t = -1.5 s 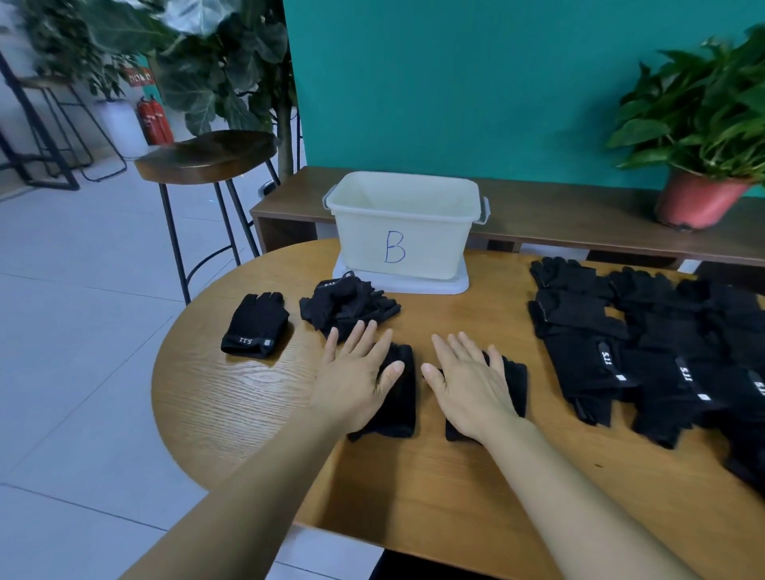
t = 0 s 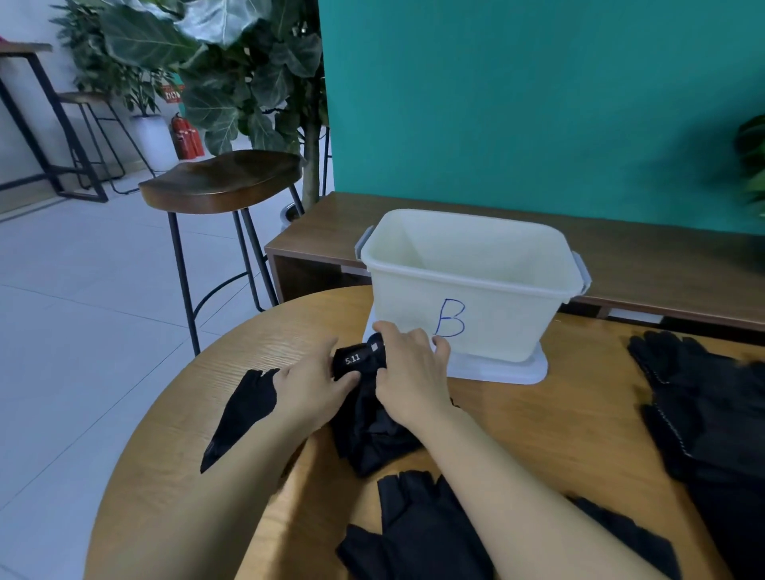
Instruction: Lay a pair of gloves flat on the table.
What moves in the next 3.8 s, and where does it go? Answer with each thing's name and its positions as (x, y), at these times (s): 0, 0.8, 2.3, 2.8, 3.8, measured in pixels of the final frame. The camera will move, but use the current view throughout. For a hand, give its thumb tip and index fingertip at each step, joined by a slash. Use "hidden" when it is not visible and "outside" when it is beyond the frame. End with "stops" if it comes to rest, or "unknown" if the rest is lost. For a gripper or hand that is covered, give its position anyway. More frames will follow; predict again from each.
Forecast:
black fingerless glove: (362, 377) (384, 390) (584, 484) outside (628, 424)
left hand: (357, 364)/(337, 330) (378, 331)/(396, 318) (563, 448)/(577, 423) (582, 576)/(613, 492) (583, 419)/(598, 402)
right hand: (389, 361)/(377, 319) (438, 337)/(461, 367) (658, 441)/(665, 365) (690, 490)/(644, 474) (657, 400)/(639, 401)

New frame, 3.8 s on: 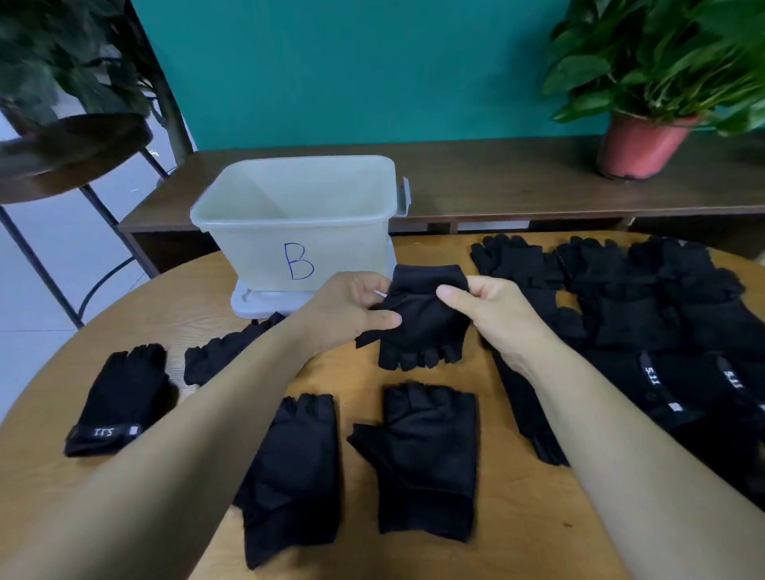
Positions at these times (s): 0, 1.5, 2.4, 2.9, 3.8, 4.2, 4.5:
black fingerless glove: (424, 459) (424, 459) (424, 459) (432, 514) hidden hidden hidden
black fingerless glove: (421, 316) (424, 438) (413, 436) (428, 436) (430, 435) (431, 441) (421, 448)
left hand: (393, 321)/(403, 305) (391, 404)/(408, 359) (405, 440)/(353, 377) (394, 540)/(410, 485) (397, 452)/(391, 438) (400, 460)/(385, 428) (440, 482)/(404, 418)
right hand: (441, 292)/(431, 296) (486, 441)/(454, 406) (430, 434)/(472, 384) (442, 547)/(440, 451) (470, 442)/(479, 466) (473, 449)/(492, 428) (439, 449)/(428, 400)

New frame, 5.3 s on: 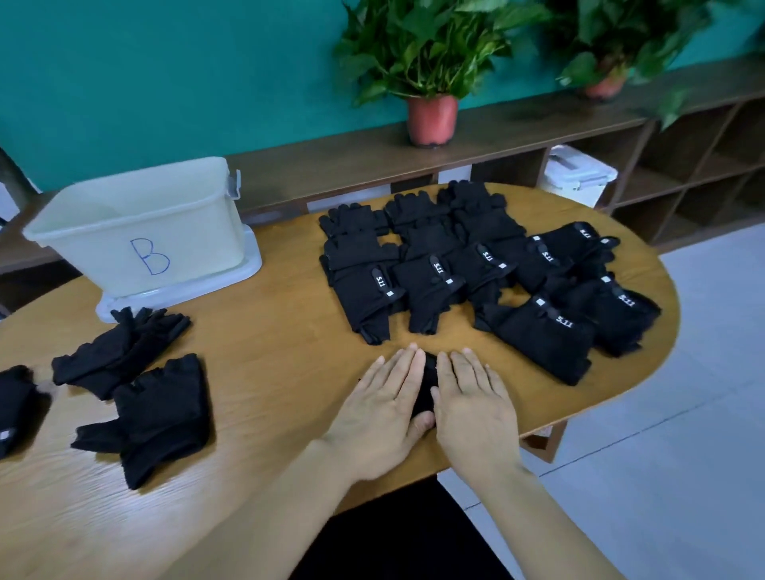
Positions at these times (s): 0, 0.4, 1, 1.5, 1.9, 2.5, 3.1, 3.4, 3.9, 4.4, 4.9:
black fingerless glove: (158, 419) (158, 419) (158, 419) (158, 419) (158, 419) (158, 419) (168, 413) (205, 399) (297, 380) (290, 379) (290, 379)
black fingerless glove: (427, 383) (491, 366) (488, 360) (480, 341) (479, 332) stops
left hand: (434, 409)/(422, 346) (488, 384)/(499, 332) (499, 393)/(487, 346) (480, 364)/(474, 321) (462, 361)/(460, 317) (262, 397)/(261, 340) (147, 429)/(144, 386) (188, 416)/(182, 374) (287, 399)/(271, 356) (134, 397)/(114, 360) (65, 369)/(55, 333)
right hand: (441, 390)/(450, 377) (506, 383)/(521, 368) (515, 377)/(529, 361) (497, 358)/(511, 341) (494, 351)/(509, 334) (285, 358)/(287, 304) (156, 407)/(163, 365) (200, 400)/(206, 359) (290, 387)/(296, 347) (208, 371)/(209, 324) (126, 354)/(138, 340)

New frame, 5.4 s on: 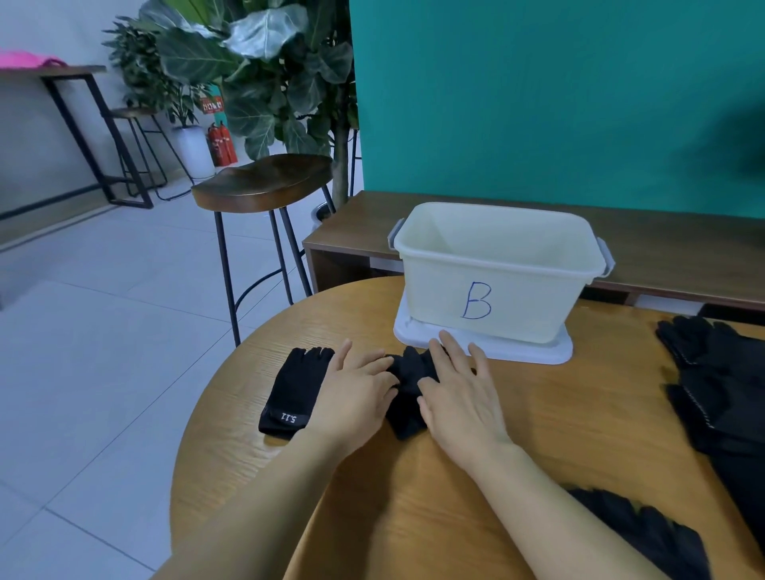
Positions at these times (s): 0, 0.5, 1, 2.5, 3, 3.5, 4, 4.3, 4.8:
black fingerless glove: (410, 373) (445, 350) (575, 462) (625, 478) outside outside outside outside (658, 428)
left hand: (393, 389)/(394, 391) (422, 323)/(423, 329) (559, 475)/(553, 405) (621, 428)/(659, 426) (728, 519)/(747, 489) outside/(740, 563) outside outside (615, 422)/(634, 411)
right hand: (436, 423)/(446, 420) (470, 380)/(477, 344) (621, 397)/(680, 459) (683, 443)/(688, 388) outside outside outside outside (687, 408)/(676, 400)

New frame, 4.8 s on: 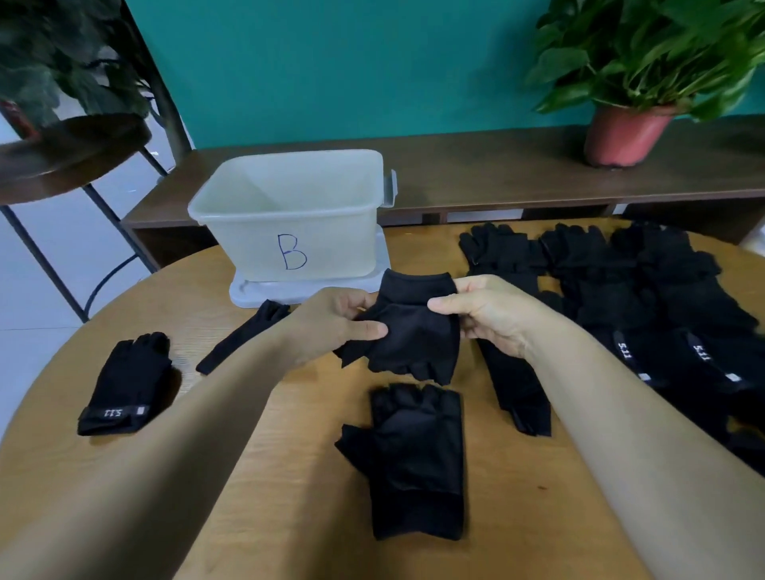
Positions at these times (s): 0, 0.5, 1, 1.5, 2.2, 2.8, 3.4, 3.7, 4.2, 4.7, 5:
black fingerless glove: (414, 460) (414, 460) (414, 460) (414, 460) (414, 460) (414, 460) (414, 460) (417, 470) (422, 488) hidden hidden
black fingerless glove: (411, 326) (413, 351) (414, 435) (414, 436) (419, 446) (414, 458) (414, 471) (417, 468) (416, 479) (420, 447) (418, 429)
left hand: (382, 330)/(393, 319) (383, 371)/(387, 362) (352, 438)/(379, 428) (348, 441)/(370, 443) (357, 445)/(380, 446) (418, 438)/(394, 383) (391, 476)/(371, 398) (424, 558)/(410, 453) (403, 528)/(409, 504) (395, 461)/(395, 439) (387, 406)/(376, 435)
right hand: (425, 306)/(419, 302) (435, 338)/(425, 331) (465, 489)/(434, 447) (466, 504)/(440, 468) (480, 487)/(449, 474) (421, 456)/(412, 389) (432, 460)/(438, 389) (453, 529)/(445, 437) (447, 534)/(443, 448) (454, 434)/(458, 436) (457, 413)/(463, 419)

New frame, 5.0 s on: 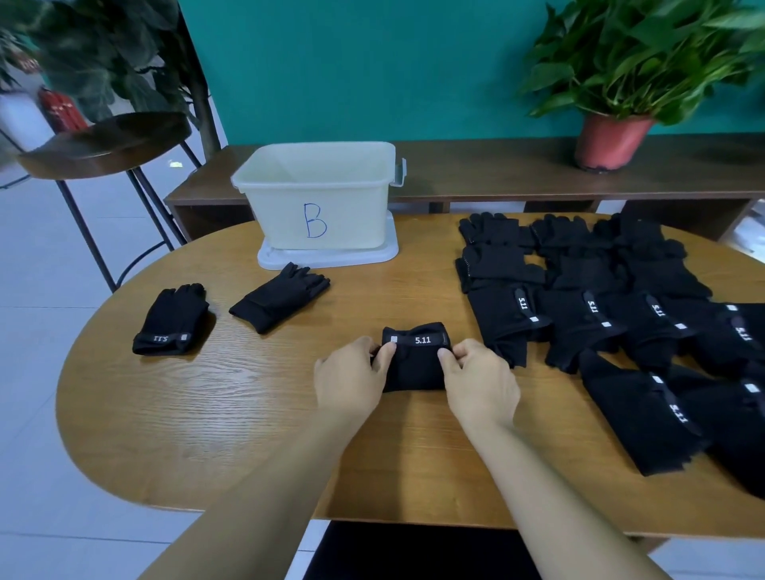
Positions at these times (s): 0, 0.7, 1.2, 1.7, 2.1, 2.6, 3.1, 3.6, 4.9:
black fingerless glove: (415, 358) (408, 360) (429, 378) (550, 417) (561, 407) stops
black fingerless glove: (280, 298) (280, 298) (280, 298) (280, 298) (280, 298) (280, 298) (280, 298) (280, 298) (350, 359)
left hand: (390, 337)/(379, 363) (412, 373)/(402, 329) (421, 396)/(420, 346) (530, 428)/(557, 382) (558, 434)/(549, 384) (547, 420)/(550, 371) (405, 374)/(389, 317) (266, 324)/(260, 291) (344, 370)/(344, 358)
right hand: (447, 345)/(453, 353) (418, 366)/(417, 329) (433, 389)/(451, 347) (550, 451)/(581, 429) (573, 445)/(586, 421) (569, 433)/(585, 420) (480, 379)/(491, 342) (297, 322)/(303, 285) (371, 365)/(363, 362)

